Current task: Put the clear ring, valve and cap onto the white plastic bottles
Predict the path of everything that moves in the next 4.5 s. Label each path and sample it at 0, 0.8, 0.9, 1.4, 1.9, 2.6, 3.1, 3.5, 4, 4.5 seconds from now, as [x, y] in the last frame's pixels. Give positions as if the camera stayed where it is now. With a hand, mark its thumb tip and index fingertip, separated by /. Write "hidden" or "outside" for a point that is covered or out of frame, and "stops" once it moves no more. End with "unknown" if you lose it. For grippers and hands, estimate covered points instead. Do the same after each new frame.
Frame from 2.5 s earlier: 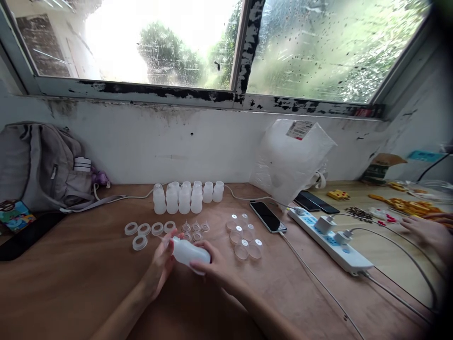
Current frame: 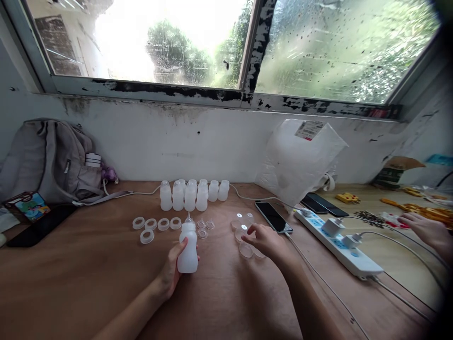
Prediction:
white plastic bottle: [188, 251] [192, 255] [192, 255] [192, 253] [195, 258] [189, 267] [193, 271] [194, 264] [199, 234] [216, 202]
clear ring with nipple valve: [188, 225] [204, 234] [204, 234] [209, 238] [216, 249] [211, 269] [214, 273] [215, 260] [215, 225] [220, 192]
clear dome cap: [246, 247] [221, 222] [221, 222] [216, 232] [224, 246] [221, 270] [223, 272] [223, 259] [223, 222] [221, 188]
left hand: [186, 239]/[194, 242] [198, 251]/[198, 239] [198, 252]/[197, 238] [196, 250]/[196, 242] [200, 257]/[201, 248] [187, 241]/[193, 253] [187, 245]/[191, 259] [188, 248]/[192, 256] [180, 239]/[179, 227] [179, 241]/[183, 231]
right hand: [243, 235]/[248, 236] [227, 227]/[227, 217] [227, 227]/[228, 218] [222, 232]/[221, 227] [227, 226]/[218, 230] [211, 245]/[210, 257] [213, 245]/[212, 261] [219, 231]/[217, 246] [221, 218]/[220, 211] [218, 190]/[218, 185]

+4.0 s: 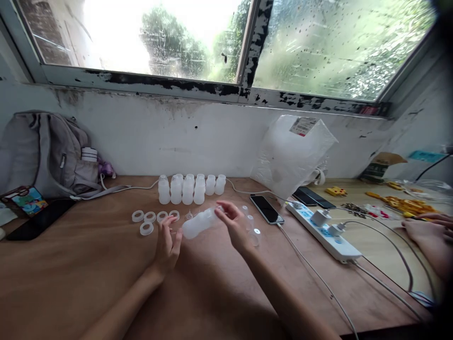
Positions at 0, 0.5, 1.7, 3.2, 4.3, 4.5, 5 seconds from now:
white plastic bottle: [197, 225] [213, 195] stops
clear ring with nipple valve: [212, 216] [216, 185] [211, 181] stops
clear dome cap: [219, 213] [218, 182] [212, 178] stops
clear screw ring: [173, 215] [173, 215] [173, 215] [194, 234] [195, 237] [198, 234] [198, 233]
clear nipple valve: [199, 224] [199, 224] [199, 224] [197, 231] [199, 235] [200, 232] [199, 231]
left hand: [179, 230]/[177, 218] [178, 232]/[181, 222] [175, 230]/[177, 220] [197, 241]/[195, 224] [200, 244]/[198, 229] [199, 240]/[197, 229] [193, 235]/[196, 230]
right hand: [218, 210]/[217, 203] [215, 184]/[215, 179] [216, 182]/[217, 174] [198, 237]/[200, 230] [201, 240]/[201, 227] [201, 235]/[202, 227] [199, 233]/[197, 230]

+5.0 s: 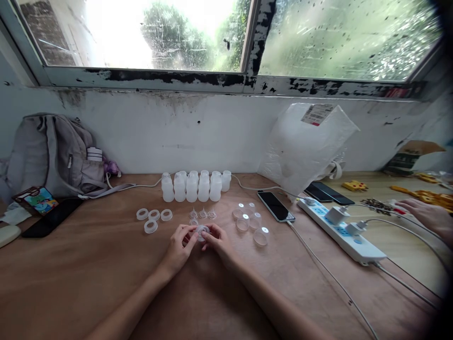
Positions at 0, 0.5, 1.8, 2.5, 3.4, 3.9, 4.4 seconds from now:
clear screw ring: [202, 232] [197, 237] [196, 238] [198, 239] [198, 243] [198, 244] [199, 238]
clear nipple valve: [203, 230] [197, 235] [197, 236] [198, 237] [198, 240] [198, 241] [198, 235]
left hand: [197, 234]/[199, 229] [195, 236]/[197, 232] [194, 244]/[198, 231] [198, 240]/[197, 232] [199, 239]/[199, 240] [200, 240]/[198, 241] [198, 237]/[200, 233]
right hand: [202, 233]/[201, 229] [199, 238]/[197, 234] [201, 243]/[196, 235] [201, 239]/[201, 237] [200, 237]/[204, 243] [201, 239]/[202, 243] [202, 235]/[200, 236]

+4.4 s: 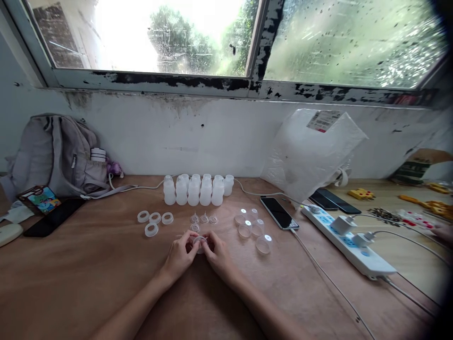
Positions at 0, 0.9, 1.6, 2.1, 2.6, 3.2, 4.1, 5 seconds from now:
clear screw ring: [200, 244] [200, 246] [199, 247] [195, 250] [198, 247] [202, 249] [194, 260] [182, 240]
clear nipple valve: [200, 241] [200, 243] [199, 244] [199, 246] [201, 244] [204, 246] [200, 256] [187, 237]
left hand: [199, 243]/[201, 239] [199, 243]/[201, 241] [198, 244]/[200, 241] [197, 246]/[197, 243] [199, 244]/[198, 241] [200, 243]/[206, 238] [197, 260]/[204, 251] [183, 241]/[189, 235]
right hand: [203, 241]/[201, 242] [202, 242]/[202, 246] [201, 243]/[200, 245] [208, 234]/[204, 231] [206, 235]/[207, 240] [207, 236]/[210, 243] [210, 239]/[213, 250] [231, 188]/[231, 177]

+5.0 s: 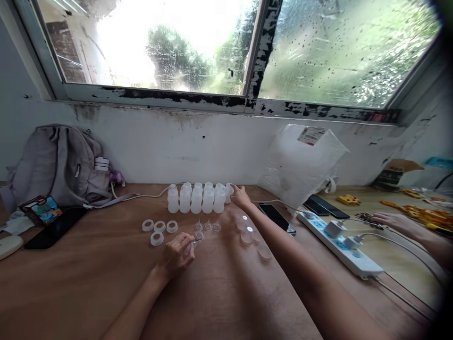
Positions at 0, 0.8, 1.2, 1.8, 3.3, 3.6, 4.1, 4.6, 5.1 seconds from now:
clear screw ring: [190, 247] [189, 240] [196, 237] [203, 239] [206, 239] [218, 233] stops
clear nipple valve: [194, 244] [189, 237] [194, 232] [201, 236] [205, 236] [218, 226] [225, 231] stops
white plastic bottle: [229, 194] [235, 202] [225, 259] [221, 266] [219, 265] [221, 258] [209, 250] stops
left hand: [190, 248]/[196, 242] [194, 237]/[193, 236] [195, 235]/[198, 231] [203, 241]/[206, 237] [204, 242]/[205, 237] [223, 265]/[219, 244] [210, 252]/[204, 245] [210, 261]/[210, 243] [204, 244]/[208, 246]
right hand: [233, 196]/[231, 185] [246, 194]/[249, 187] [220, 236]/[211, 232] [215, 246]/[207, 239] [214, 245]/[210, 236] [223, 236]/[221, 222] [225, 235]/[222, 230] [229, 229]/[215, 228] [226, 236]/[219, 227]

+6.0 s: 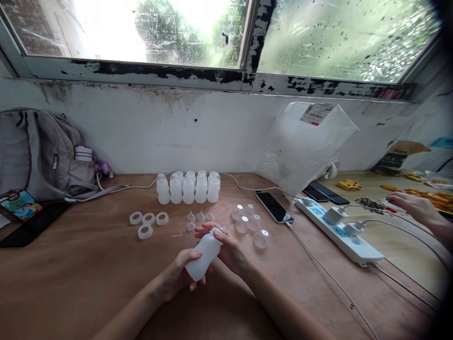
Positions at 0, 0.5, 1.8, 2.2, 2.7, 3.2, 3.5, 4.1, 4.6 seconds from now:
clear screw ring: [217, 236] [215, 236] [204, 223] [204, 223] [204, 225] [210, 237] [212, 241] [211, 249] [216, 255]
clear nipple valve: [222, 230] [219, 231] [208, 216] [209, 218] [210, 221] [216, 235] [218, 240] [218, 249] [222, 255]
white plastic bottle: [202, 258] [204, 255] [195, 242] [191, 239] [186, 238] [190, 243] [190, 246] [188, 251] [193, 259]
clear dome cap: [241, 226] [241, 226] hidden [240, 225] [225, 222] [219, 236] [221, 240] [220, 249] [224, 255]
left hand: [202, 249]/[212, 256] [211, 268]/[209, 252] [204, 249]/[196, 235] [198, 242]/[194, 233] [190, 234]/[187, 231] [191, 239]/[189, 236] [191, 241]/[190, 240] [188, 241]/[188, 246] [185, 242]/[189, 252]
right hand: [216, 232]/[207, 226] [209, 233]/[208, 235] [230, 216]/[229, 212] [235, 223]/[236, 222] [231, 212]/[228, 217] [222, 220]/[229, 234] [221, 222]/[226, 238] [222, 234]/[220, 251] [226, 242]/[222, 258]

